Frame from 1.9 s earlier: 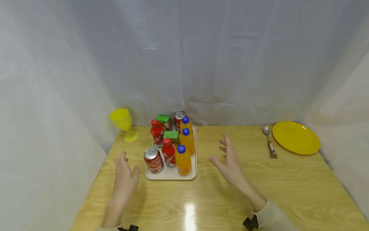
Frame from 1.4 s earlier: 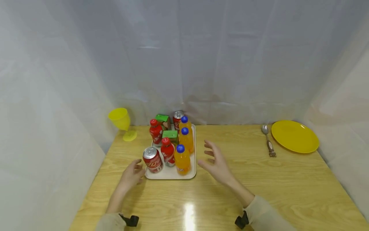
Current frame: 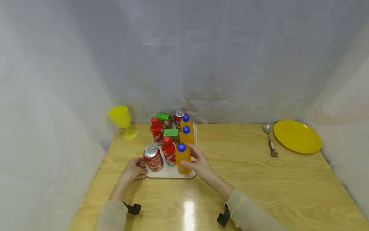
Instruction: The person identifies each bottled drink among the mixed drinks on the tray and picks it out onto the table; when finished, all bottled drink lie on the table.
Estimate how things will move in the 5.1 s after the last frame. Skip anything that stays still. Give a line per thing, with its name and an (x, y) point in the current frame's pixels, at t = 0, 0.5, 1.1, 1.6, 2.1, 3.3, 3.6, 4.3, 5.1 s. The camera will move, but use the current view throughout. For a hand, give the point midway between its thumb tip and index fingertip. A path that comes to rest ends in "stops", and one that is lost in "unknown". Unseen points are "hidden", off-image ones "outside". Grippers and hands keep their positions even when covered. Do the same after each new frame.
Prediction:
orange soda bottle with blue cap: (183, 158) (183, 158) (188, 156) (209, 144) (217, 134) (218, 124) stops
right hand: (178, 151) (177, 152) (184, 147) (206, 135) (214, 125) (213, 117) (213, 117) (210, 117) (184, 133)

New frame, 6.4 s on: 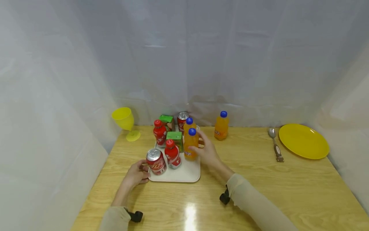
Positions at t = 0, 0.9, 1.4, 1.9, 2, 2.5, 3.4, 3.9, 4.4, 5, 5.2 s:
orange soda bottle with blue cap: (191, 144) (207, 138) (224, 137) (239, 134) (239, 132) (241, 128) stops
right hand: (186, 137) (206, 129) (222, 126) (236, 124) (236, 123) (237, 121) (237, 121) (232, 124) (207, 133) (191, 131) (189, 129)

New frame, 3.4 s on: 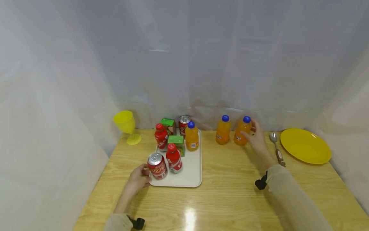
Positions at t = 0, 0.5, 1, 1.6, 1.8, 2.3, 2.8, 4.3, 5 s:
orange soda bottle with blue cap: (192, 137) (192, 137) (192, 137) (192, 137) (192, 137) (192, 136) (191, 136) (207, 139) (227, 142)
right hand: (239, 124) (233, 128) (209, 136) (192, 134) (191, 132) (189, 130) (187, 130) (205, 131) (222, 133)

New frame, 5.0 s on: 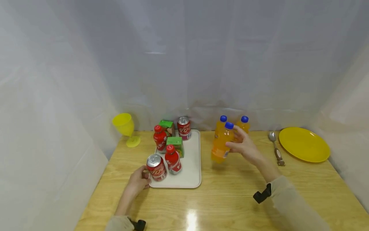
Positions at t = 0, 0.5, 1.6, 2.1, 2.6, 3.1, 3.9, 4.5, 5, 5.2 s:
orange soda bottle with blue cap: (224, 142) (241, 143) (261, 134) stops
right hand: (220, 134) (238, 135) (254, 127) (254, 126) (259, 126) (220, 142) (179, 155) (168, 155) stops

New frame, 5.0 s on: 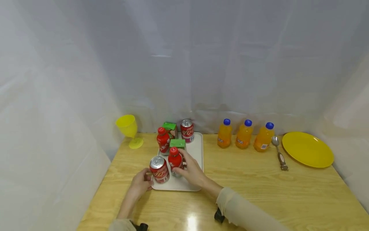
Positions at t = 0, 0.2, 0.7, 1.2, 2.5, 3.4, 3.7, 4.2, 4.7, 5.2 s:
red drink bottle with red cap: (176, 162) (176, 162) (185, 158) (202, 149) (219, 147) stops
right hand: (170, 157) (170, 157) (180, 152) (200, 142) (213, 142) (216, 141) (218, 143) (189, 159) (173, 148) (166, 139)

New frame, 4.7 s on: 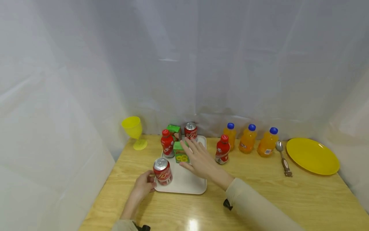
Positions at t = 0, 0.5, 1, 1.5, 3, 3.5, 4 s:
red drink bottle with red cap: (168, 144) (168, 144) (168, 144) (167, 143) (166, 137) (173, 138) (185, 141)
right hand: (176, 150) (170, 141) (164, 139) (164, 139) (160, 133) (170, 131) (182, 131)

